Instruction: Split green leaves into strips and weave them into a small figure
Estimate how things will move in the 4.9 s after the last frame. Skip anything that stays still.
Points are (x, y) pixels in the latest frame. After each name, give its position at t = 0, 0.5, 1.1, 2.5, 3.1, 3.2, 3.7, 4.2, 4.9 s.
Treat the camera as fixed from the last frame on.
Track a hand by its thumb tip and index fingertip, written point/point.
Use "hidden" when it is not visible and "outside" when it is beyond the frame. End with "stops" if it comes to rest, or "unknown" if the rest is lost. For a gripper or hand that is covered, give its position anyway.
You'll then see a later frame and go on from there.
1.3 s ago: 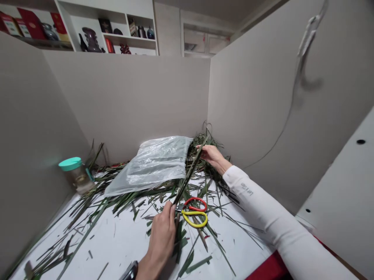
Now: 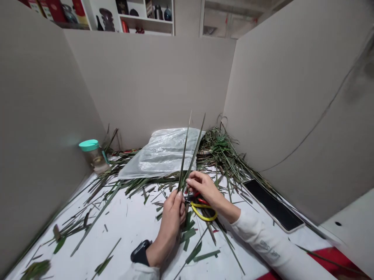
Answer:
long split green leaf: (183, 175) (184, 179) (187, 177) (175, 175) (174, 178) (175, 177) (180, 181) (182, 178) (184, 178)
left hand: (186, 189)/(180, 200) (186, 192)/(183, 202) (190, 194)/(185, 202) (179, 186)/(176, 194) (181, 190)/(179, 189) (180, 189)/(178, 187) (189, 191)/(184, 184) (192, 194)/(186, 183) (191, 194)/(185, 179)
right hand: (185, 181)/(189, 183) (188, 180)/(192, 182) (187, 178)/(188, 183) (185, 188)/(183, 188) (179, 193)/(182, 188) (179, 194)/(181, 189) (179, 193)/(183, 188) (182, 190)/(184, 186) (184, 188)/(185, 183)

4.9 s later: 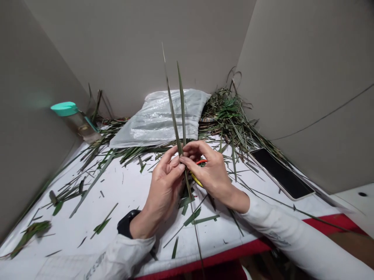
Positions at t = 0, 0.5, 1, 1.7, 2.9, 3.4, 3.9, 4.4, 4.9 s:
long split green leaf: (181, 145) (182, 143) (191, 137) (195, 140) (197, 140) (198, 137) (194, 140) (193, 140) (189, 142)
left hand: (190, 163)/(182, 146) (189, 163)/(180, 144) (190, 161)/(186, 160) (189, 164)/(187, 169) (191, 167)/(185, 165) (193, 168)/(185, 169) (193, 164)/(189, 169) (191, 164)/(188, 169) (187, 164)/(185, 167)
right hand: (181, 157)/(182, 151) (181, 156)/(187, 147) (186, 149)/(190, 152) (191, 142)/(196, 149) (193, 144)/(197, 150) (191, 146)/(192, 150) (188, 151)/(186, 152) (187, 152)/(186, 154) (186, 156)/(190, 160)

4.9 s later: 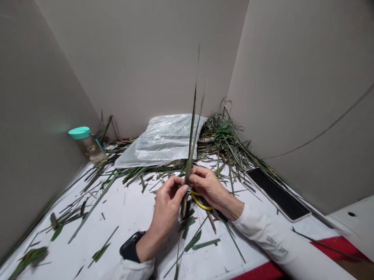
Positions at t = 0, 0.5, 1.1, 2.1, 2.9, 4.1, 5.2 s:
long split green leaf: (189, 163) (187, 165) (191, 166) (196, 167) (188, 165) (158, 131) (159, 102)
red and yellow handled scissors: (198, 197) (198, 197) (198, 197) (198, 197) (198, 197) (197, 195) (199, 227)
left hand: (188, 184)/(185, 188) (183, 185)/(182, 189) (190, 185)/(188, 190) (193, 189)/(186, 196) (192, 186)/(184, 192) (162, 139)/(154, 146) (159, 110)/(154, 116)
right hand: (186, 176)/(190, 180) (182, 181)/(186, 183) (188, 170)/(190, 173) (195, 163)/(198, 166) (183, 176)/(190, 181) (203, 194)/(201, 191) (199, 260)/(182, 215)

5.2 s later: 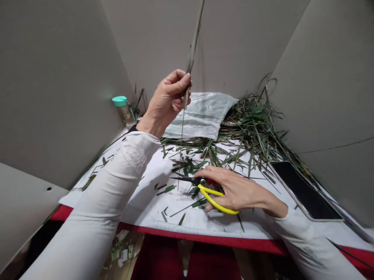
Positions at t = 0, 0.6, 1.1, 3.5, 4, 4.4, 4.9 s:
long split green leaf: (190, 66) (194, 65) (229, 86) (176, 132) (172, 133) (174, 132) (192, 136)
red and yellow handled scissors: (207, 191) (208, 188) (208, 189) (206, 169) stops
left hand: (189, 76)/(183, 81) (195, 79)/(188, 86) (228, 95)/(219, 101) (182, 142)/(177, 145) (178, 141)/(177, 144) (177, 141)/(176, 147) (189, 150)/(189, 156)
right hand: (203, 212)/(194, 179) (203, 191)/(196, 180) (205, 189)/(196, 180) unknown

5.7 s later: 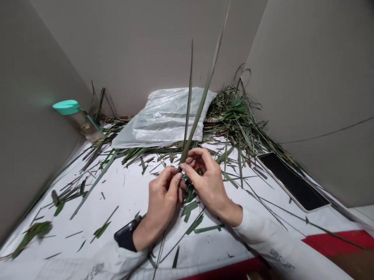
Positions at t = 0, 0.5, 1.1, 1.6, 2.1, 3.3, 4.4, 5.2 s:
right hand: (182, 163)/(187, 157) (182, 165)/(186, 161) (182, 166)/(185, 166) (182, 166)/(185, 154) (185, 163)/(184, 162) (189, 160)/(187, 149) (185, 163)/(188, 167) (181, 166)/(183, 166)

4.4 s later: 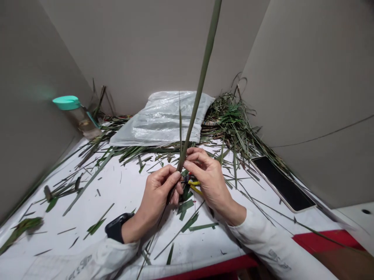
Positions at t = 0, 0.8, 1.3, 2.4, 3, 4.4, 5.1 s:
long split green leaf: (183, 156) (182, 153) (182, 155) (183, 158) (185, 157) (179, 167) (181, 161)
left hand: (182, 171)/(179, 181) (181, 167)/(179, 179) (177, 169)/(177, 180) (180, 174)/(180, 189) (177, 171)/(175, 185) (172, 171)/(171, 183) (175, 167)/(171, 178)
right hand: (183, 161)/(186, 165) (179, 164)/(181, 164) (175, 169)/(176, 165) (185, 159)/(186, 164) (195, 155)/(183, 154) (179, 170)/(181, 175) (191, 167)/(188, 161)

